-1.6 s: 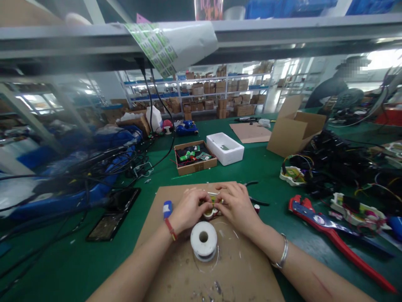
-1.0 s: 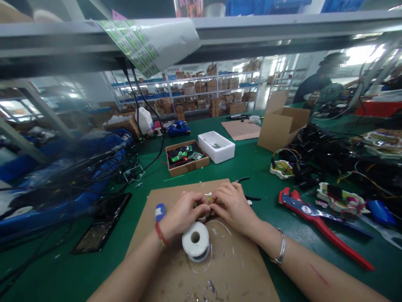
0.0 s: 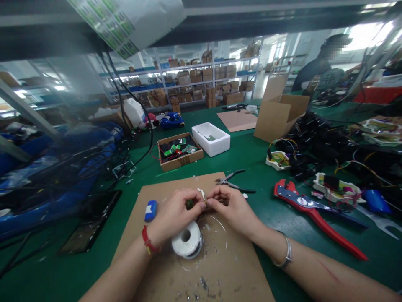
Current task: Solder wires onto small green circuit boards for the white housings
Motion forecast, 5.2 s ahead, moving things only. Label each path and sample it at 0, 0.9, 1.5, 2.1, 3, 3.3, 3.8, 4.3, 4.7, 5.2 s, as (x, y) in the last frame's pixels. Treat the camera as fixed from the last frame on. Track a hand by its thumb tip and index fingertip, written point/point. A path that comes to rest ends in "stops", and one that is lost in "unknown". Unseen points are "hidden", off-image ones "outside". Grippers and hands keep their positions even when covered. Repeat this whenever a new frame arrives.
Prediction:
white housing with circuit board and wires: (197, 201) (197, 204) (197, 205) (197, 203) (196, 206) (195, 205) (193, 206) stops
red and blue wire stripper: (310, 208) (310, 208) (310, 208) (310, 208) (311, 208) (312, 212) (227, 218) (227, 218) (227, 219) (232, 217)
left hand: (205, 204)/(202, 212) (199, 194)/(198, 200) (201, 196)/(199, 202) (204, 203)/(205, 207) (197, 194)/(196, 200) (197, 194)/(196, 199) (194, 193)/(195, 198) (197, 195)/(195, 201) stops
right hand: (208, 200)/(207, 200) (209, 201)/(199, 195) (209, 202)/(200, 198) (209, 203)/(210, 207) (321, 226)/(329, 206) (327, 230)/(332, 206) (237, 208)/(214, 227) (236, 214)/(217, 231) stops

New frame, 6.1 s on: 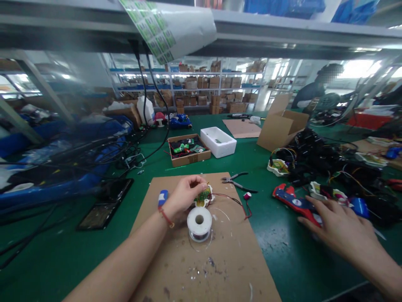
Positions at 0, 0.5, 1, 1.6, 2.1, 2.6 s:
white housing with circuit board and wires: (203, 196) (209, 196) (220, 190) (220, 192) (227, 187) (265, 199)
blue battery pack: (163, 198) (163, 198) hidden hidden (188, 200) (215, 198)
left hand: (209, 182)/(208, 185) (214, 181)/(212, 183) (217, 184)/(216, 187) (222, 187)/(220, 191) unknown
right hand: (297, 211)/(302, 195) (206, 189)/(205, 181) (222, 189)/(224, 189) (219, 194)/(219, 193) (230, 173)/(232, 178) (261, 196)/(261, 198)

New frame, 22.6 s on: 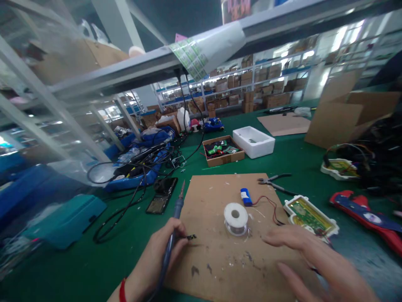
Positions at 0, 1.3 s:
soldering iron: (172, 235) (199, 192)
small green circuit board: (191, 237) (239, 196)
left hand: (184, 236)/(184, 236) (213, 195)/(207, 199)
right hand: (279, 266)/(266, 245) (239, 194)/(237, 193)

